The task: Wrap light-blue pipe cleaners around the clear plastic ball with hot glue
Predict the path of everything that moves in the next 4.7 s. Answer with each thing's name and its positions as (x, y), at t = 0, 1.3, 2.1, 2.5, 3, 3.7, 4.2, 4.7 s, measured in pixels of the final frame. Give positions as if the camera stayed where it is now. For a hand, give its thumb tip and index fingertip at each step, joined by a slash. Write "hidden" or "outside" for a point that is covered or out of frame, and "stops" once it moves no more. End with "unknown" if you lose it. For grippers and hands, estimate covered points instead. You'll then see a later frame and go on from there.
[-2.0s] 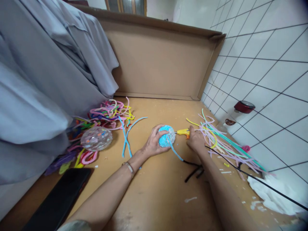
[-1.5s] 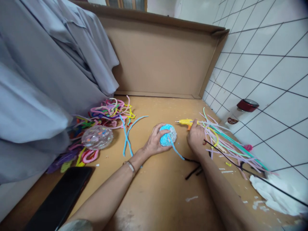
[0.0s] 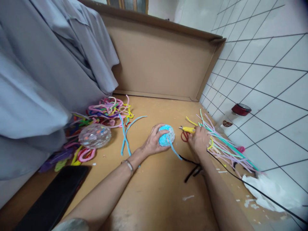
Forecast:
left hand: (170, 146)/(169, 132) (168, 145)/(168, 131) (171, 148)/(174, 136) (171, 148)/(175, 136) (170, 148)/(173, 136) (170, 148)/(171, 134) (170, 147)/(171, 133) (170, 149)/(174, 137)
right hand: (191, 134)/(193, 130) (169, 129)/(162, 127) (173, 130)/(166, 127) (167, 128)/(166, 128) (175, 128)/(172, 123) (178, 127)/(169, 126) (174, 130)/(165, 129) (176, 128)/(167, 128)

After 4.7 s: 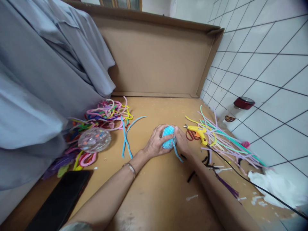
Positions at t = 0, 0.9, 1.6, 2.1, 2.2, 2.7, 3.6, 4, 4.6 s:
left hand: (171, 148)/(174, 136) (171, 146)/(170, 132) (171, 146)/(169, 132) (171, 146)/(169, 132) (171, 146)/(169, 132) (171, 147)/(171, 133) stops
right hand: (176, 127)/(167, 127) (179, 127)/(169, 125) (176, 129)/(169, 129) (179, 128)/(171, 125) (178, 128)/(171, 127) (176, 129)/(168, 128) (177, 130)/(171, 125) (175, 134)/(167, 131) (175, 133)/(168, 128)

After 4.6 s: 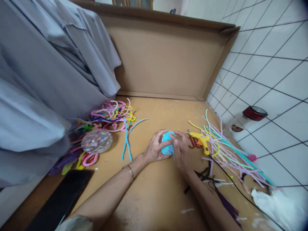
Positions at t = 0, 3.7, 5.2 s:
right hand: (175, 142)/(168, 136) (178, 135)/(171, 131) (182, 139)/(176, 135)

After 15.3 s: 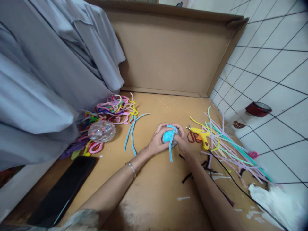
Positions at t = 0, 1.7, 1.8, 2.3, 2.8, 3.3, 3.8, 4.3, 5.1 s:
left hand: (173, 142)/(173, 130) (167, 131)/(166, 123) (168, 132)/(169, 124) (173, 147)/(171, 127) (171, 143)/(168, 125) (172, 145)/(172, 128) (173, 146)/(174, 129) (173, 145)/(173, 129) (169, 139)/(165, 123)
right hand: (172, 137)/(173, 127) (176, 132)/(173, 129) (177, 131)/(174, 129) (179, 130)/(175, 128) (195, 132)/(201, 131) (174, 134)/(170, 129) (173, 135)/(170, 134) (174, 131)/(172, 134) (195, 134)/(206, 137)

